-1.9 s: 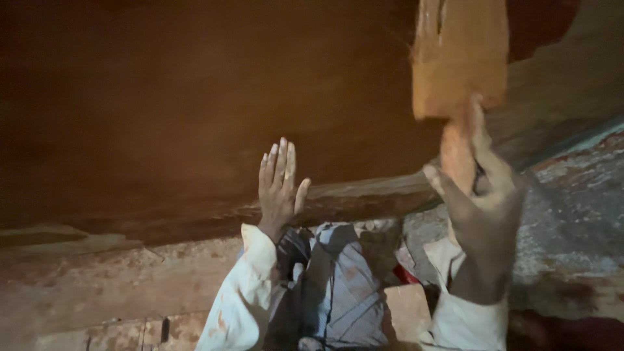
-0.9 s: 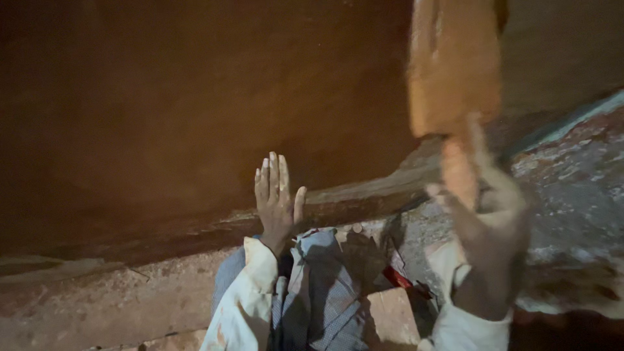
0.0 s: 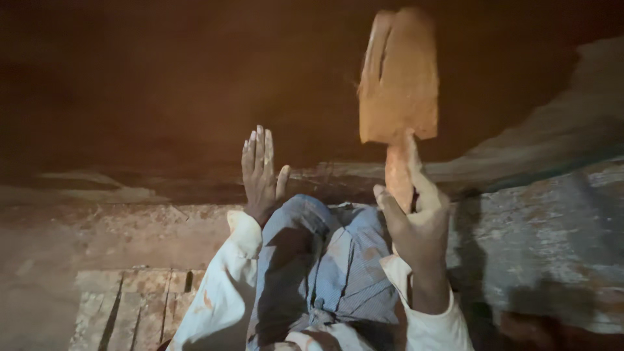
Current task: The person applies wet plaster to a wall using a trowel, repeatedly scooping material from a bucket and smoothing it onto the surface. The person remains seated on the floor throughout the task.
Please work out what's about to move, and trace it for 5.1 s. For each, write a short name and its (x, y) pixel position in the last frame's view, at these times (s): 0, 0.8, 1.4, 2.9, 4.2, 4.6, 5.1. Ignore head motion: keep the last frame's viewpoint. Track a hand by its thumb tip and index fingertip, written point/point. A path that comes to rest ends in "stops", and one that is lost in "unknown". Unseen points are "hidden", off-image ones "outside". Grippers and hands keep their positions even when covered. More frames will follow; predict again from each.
wide orange-coated paintbrush: (399, 119) (293, 111) (292, 187) (319, 182) (361, 173) (457, 180) (376, 166)
left hand: (286, 165)/(267, 134) (256, 164)/(229, 133) (231, 175)/(202, 154) (275, 173)/(243, 148) (286, 173)/(265, 147) (291, 159)/(268, 128) (291, 165)/(267, 135)
right hand: (384, 196)/(395, 172) (287, 176)/(307, 138) (292, 224)/(306, 200) (322, 222)/(331, 201) (366, 188)/(357, 193) (446, 185)/(433, 192) (385, 188)/(374, 187)

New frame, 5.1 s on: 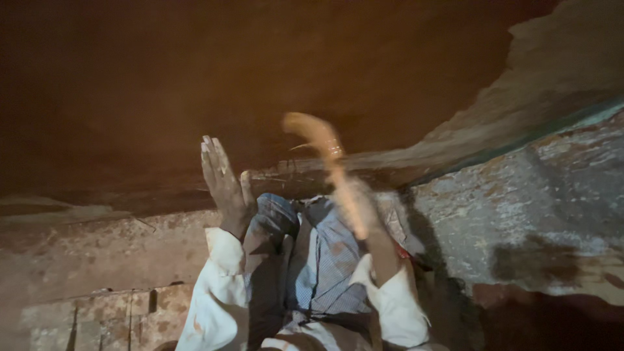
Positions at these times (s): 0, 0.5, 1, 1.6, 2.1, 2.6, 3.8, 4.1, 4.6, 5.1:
wide orange-coated paintbrush: (334, 161) (402, 161) (323, 154) (249, 169) (400, 155) (333, 147) (430, 159) (366, 157) (349, 160) (312, 169)
left hand: (242, 170)/(213, 141) (241, 167)/(210, 137) (216, 169)/(183, 143) (199, 167)/(163, 139) (212, 162)/(180, 132) (210, 164)/(177, 136) (226, 170)/(194, 140) (221, 178)/(192, 150) (234, 171)/(205, 142) (235, 167)/(204, 140)
right hand: (344, 183)/(334, 182) (401, 180)/(386, 177) (324, 179)/(312, 184) (274, 198)/(261, 203) (392, 165)/(379, 170) (355, 172)/(334, 175) (429, 185)/(413, 184) (371, 176)/(354, 173) (360, 181)/(341, 179) (315, 196)/(305, 199)

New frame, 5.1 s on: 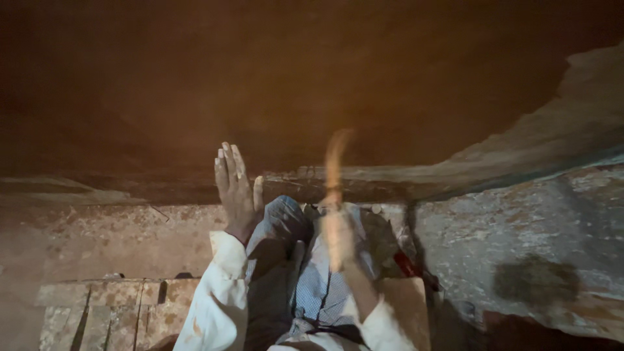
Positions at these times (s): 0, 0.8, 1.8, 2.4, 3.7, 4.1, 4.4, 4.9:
wide orange-coated paintbrush: (333, 183) (406, 208) outside outside outside outside outside (144, 350)
left hand: (260, 176)/(233, 148) outside outside outside outside outside outside outside
right hand: (334, 211)/(324, 212) (398, 241)/(407, 225) outside outside outside outside (124, 347)/(146, 348) (157, 269)/(175, 302)

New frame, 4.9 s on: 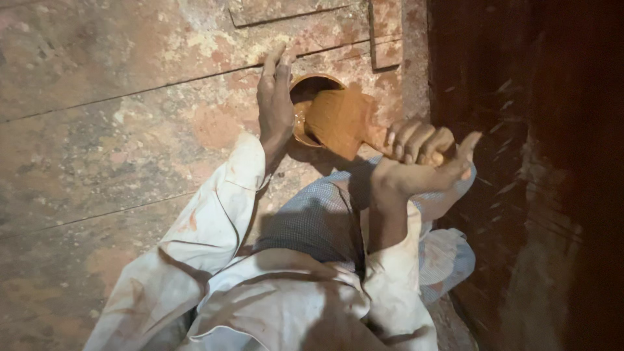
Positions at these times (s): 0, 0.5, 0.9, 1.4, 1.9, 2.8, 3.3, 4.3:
wide orange-coated paintbrush: (356, 128) (380, 157) (387, 162) (308, 163) (319, 180) (365, 135) (414, 153) outside
left hand: (282, 62)/(282, 42) (278, 61)/(277, 42) (278, 60)/(285, 45) (287, 70)/(277, 44) (286, 71)/(283, 44) (295, 62)/(296, 34) (285, 40)/(293, 10) outside
right hand: (483, 141)/(429, 165) (516, 209)/(453, 221) (539, 228)/(461, 230) (279, 258)/(285, 243) (304, 295)/(307, 265) (418, 173)/(425, 146) (403, 188)/(418, 162) outside

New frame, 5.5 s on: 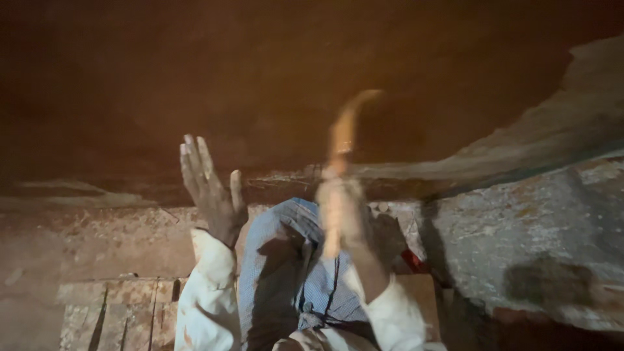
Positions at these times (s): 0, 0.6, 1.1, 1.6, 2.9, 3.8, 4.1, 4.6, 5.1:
wide orange-coated paintbrush: (339, 158) (363, 135) (297, 211) (277, 117) (486, 183) (559, 190) (418, 182) (516, 178) (349, 158)
left hand: (235, 169)/(199, 139) (240, 167)/(209, 137) (250, 164)/(223, 131) (206, 170)/(181, 140) (246, 155)/(216, 122) (313, 156)/(284, 120) (318, 164)/(289, 130) (309, 149)/(278, 113) (268, 153)/(229, 120)
right hand: (339, 173)/(332, 182) (346, 188)/(350, 163) (292, 221)/(292, 219) (272, 179)/(271, 156) (464, 211)/(491, 184) (530, 216)/(541, 198) (433, 242)/(432, 198) (490, 212)/(519, 185) (364, 217)/(365, 163)

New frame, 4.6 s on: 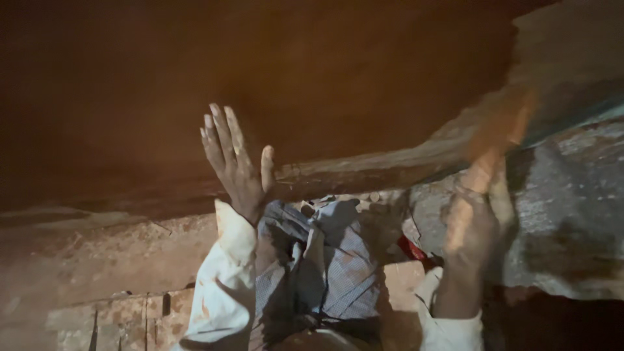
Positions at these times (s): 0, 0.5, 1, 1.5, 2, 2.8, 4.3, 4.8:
wide orange-coated paintbrush: (490, 151) (308, 150) (313, 159) (382, 166) (228, 198) (313, 181) (332, 180) (261, 191)
left hand: (268, 146)/(228, 112) (223, 155)/(175, 125) (198, 167)/(151, 140) (214, 174)/(174, 147) (190, 194)/(151, 172) (236, 198)/(202, 175) (245, 196)/(218, 174) (222, 193)/(191, 168)
right hand: (466, 190)/(495, 159) (329, 212)/(328, 154) (308, 210)/(322, 168) (363, 206)/(392, 169) (242, 245)/(246, 206) (314, 220)/(323, 192) (324, 221)/(331, 200) (268, 240)/(280, 201)

